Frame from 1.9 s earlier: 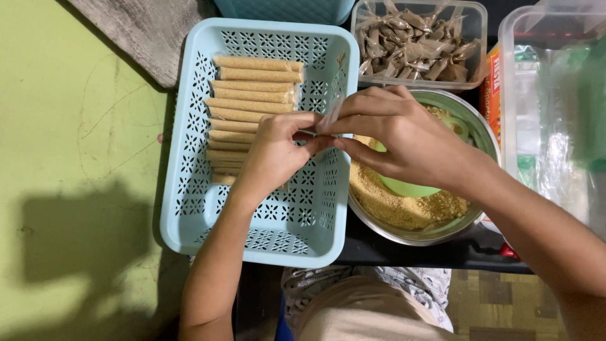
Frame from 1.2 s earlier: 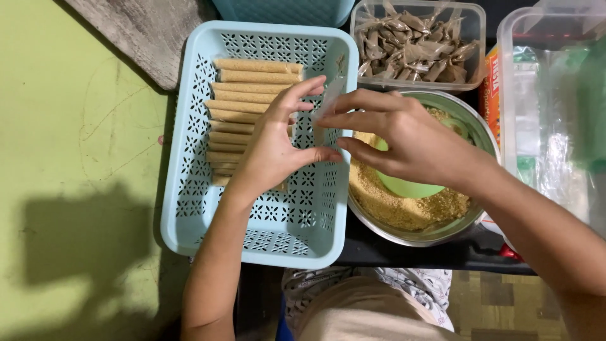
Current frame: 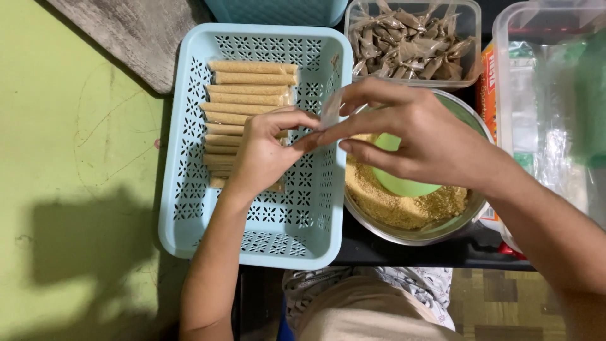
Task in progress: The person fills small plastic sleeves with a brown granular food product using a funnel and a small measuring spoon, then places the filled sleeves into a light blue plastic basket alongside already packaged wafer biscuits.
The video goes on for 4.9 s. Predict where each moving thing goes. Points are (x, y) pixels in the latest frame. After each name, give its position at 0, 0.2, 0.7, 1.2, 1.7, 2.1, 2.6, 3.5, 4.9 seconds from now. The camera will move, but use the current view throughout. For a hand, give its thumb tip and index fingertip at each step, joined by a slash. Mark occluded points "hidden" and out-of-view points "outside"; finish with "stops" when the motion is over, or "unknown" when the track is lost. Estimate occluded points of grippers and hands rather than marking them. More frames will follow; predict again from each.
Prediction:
clear sleeve filled with tan granules: (325, 128) (323, 131) (318, 151) (322, 132) (325, 123) (324, 129) (316, 136) (335, 113) (318, 148)
left hand: (321, 142)/(324, 129) (331, 146)/(330, 121) (282, 96)/(300, 79) (285, 96)/(304, 81) (288, 95)/(305, 83) (287, 94)/(305, 83) (298, 114)/(310, 86) (294, 142)/(283, 51) (251, 93)/(283, 60)
right hand: (341, 149)/(319, 140) (341, 148)/(324, 134) (332, 158)/(318, 146) (344, 126)/(326, 119) (354, 116)/(326, 113) (345, 127)/(325, 123) (331, 138)/(312, 130) (361, 115)/(334, 108) (336, 153)/(324, 148)

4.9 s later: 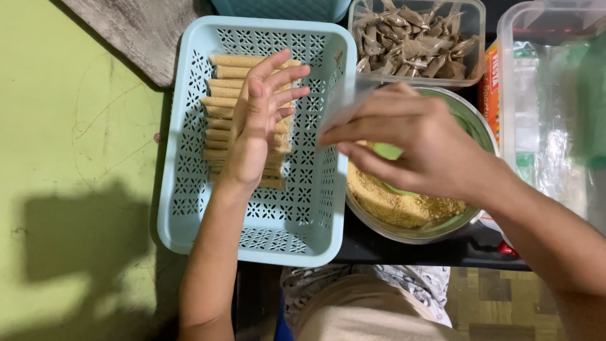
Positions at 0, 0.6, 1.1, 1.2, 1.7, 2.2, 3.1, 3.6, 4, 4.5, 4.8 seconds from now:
clear sleeve filled with tan granules: (323, 145) (322, 152) (335, 122) (330, 132) (324, 134) (318, 145) (323, 99) (307, 96) (300, 99) (263, 82) (234, 73)
left hand: (257, 88)/(288, 55) (286, 92)/(311, 73) (304, 125)/(320, 83) (303, 124)/(320, 83) (299, 128)/(316, 80) (302, 137)/(316, 81) (328, 122)/(323, 98) (310, 104)/(290, 60) (294, 94)/(282, 64) (254, 73)/(245, 57) (212, 64)/(203, 54)
right hand: (341, 151)/(328, 146) (341, 155)/(326, 148) (355, 114)/(336, 109) (353, 128)/(329, 117) (340, 160)/(333, 150) (334, 158)/(324, 154) (354, 91)/(334, 71) (337, 105)/(319, 84) (327, 119)/(313, 112) (300, 124)/(298, 85) (262, 107)/(257, 64)

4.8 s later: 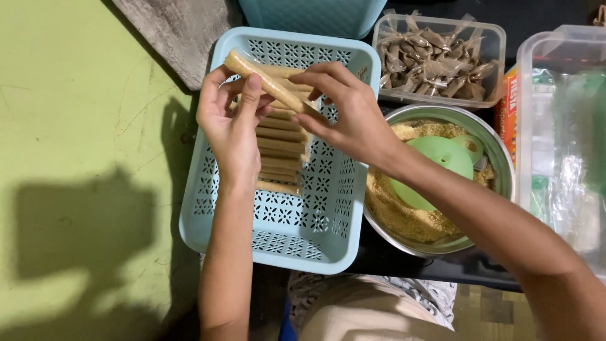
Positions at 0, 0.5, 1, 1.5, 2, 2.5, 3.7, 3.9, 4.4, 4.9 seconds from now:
clear sleeve filled with tan granules: (273, 87) (269, 82) (262, 149) (260, 152) (286, 146) stops
empty clear plastic sleeve: hidden hidden hidden hidden hidden hidden hidden (534, 156) (401, 152) (399, 135)
left hand: (255, 77)/(243, 67) (258, 77)/(248, 70) (218, 75)/(201, 56) (226, 74)/(223, 62) (287, 93)/(289, 92) (372, 163)/(364, 152) (416, 158)/(424, 140) (422, 159)/(432, 125) (408, 160)/(407, 147) (344, 163)/(344, 160)
right hand: (292, 119)/(292, 79) (290, 115)/(296, 93) (283, 153)/(282, 150) (296, 152)/(276, 142) (306, 157)/(309, 151) (505, 147)/(507, 138) (571, 144)/(563, 130) (500, 147)/(485, 146) (407, 169)/(397, 154) (472, 121)/(472, 116)

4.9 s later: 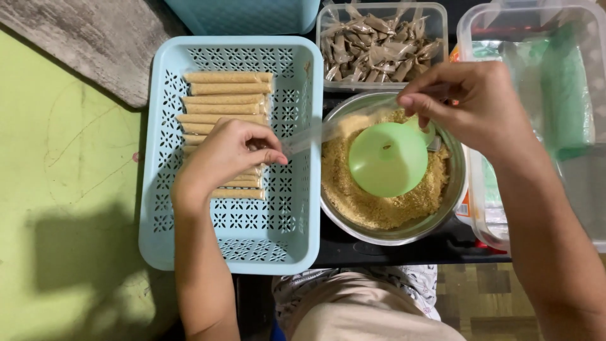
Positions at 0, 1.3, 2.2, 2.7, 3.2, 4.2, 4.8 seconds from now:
empty clear plastic sleeve: (336, 128) (336, 139) (343, 140) (343, 146) (345, 143) stops
green plastic funnel: (388, 158) (388, 158) (388, 158) (389, 132) (447, 81) (435, 89) (440, 82)
left hand: (286, 163)/(287, 159) (340, 151)/(337, 118) (349, 151)/(346, 133) (347, 151)/(344, 137) (342, 154)/(341, 136) (344, 153)/(347, 135) (341, 153)/(347, 133)
right hand: (405, 105)/(405, 100) (355, 133)/(358, 128) (390, 165)/(383, 142) (401, 144)/(392, 127) (395, 113)/(367, 106) (391, 111)/(361, 100) (381, 116)/(370, 122)

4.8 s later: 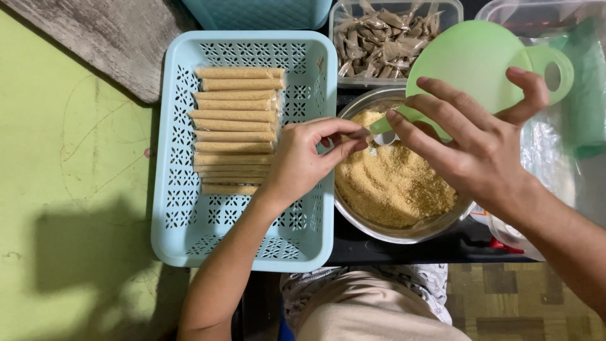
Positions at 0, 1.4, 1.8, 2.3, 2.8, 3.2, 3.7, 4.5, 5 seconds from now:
empty clear plastic sleeve: (360, 134) (351, 136) (341, 143) (340, 145) (347, 155) (334, 150) (304, 165) (274, 176) (283, 171)
green plastic funnel: (464, 76) (454, 79) (438, 84) (426, 93) (442, 105) (428, 109) (406, 110) (346, 139) (348, 158)
small measuring spoon: (387, 137) (387, 137) (387, 137) (387, 137) (387, 137) (387, 137) (387, 137) (387, 137) (403, 136)
left hand: (359, 149)/(365, 128) (359, 147)/(362, 128) (362, 147)/(358, 127) (351, 155)/(358, 144) (362, 158)/(366, 158) (353, 154)/(358, 144) (320, 143)/(331, 131) (288, 168)/(291, 163) (293, 172)/(299, 167)
right hand: (401, 110)/(391, 117) (387, 118)/(374, 134) (378, 133)/(364, 143) (364, 131)/(357, 132) (390, 126)/(398, 157) (457, 119)/(473, 63) (449, 135)/(455, 114) (370, 192)/(361, 180) (413, 135)/(414, 130)

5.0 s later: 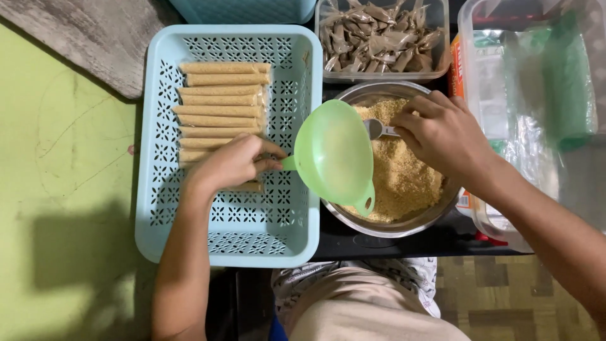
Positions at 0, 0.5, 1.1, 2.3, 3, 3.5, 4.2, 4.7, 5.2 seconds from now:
small measuring spoon: (386, 130) (379, 131) (440, 163) (394, 137) (399, 159) (400, 115) (409, 122) (387, 123) (364, 90)
right hand: (398, 130)/(399, 125) (403, 130)/(393, 123) (465, 165)/(450, 152) (427, 128)/(414, 134) (409, 155)/(394, 149) (421, 120)/(404, 110) (428, 131)/(418, 123) (412, 131)/(398, 120) (401, 98)/(387, 91)

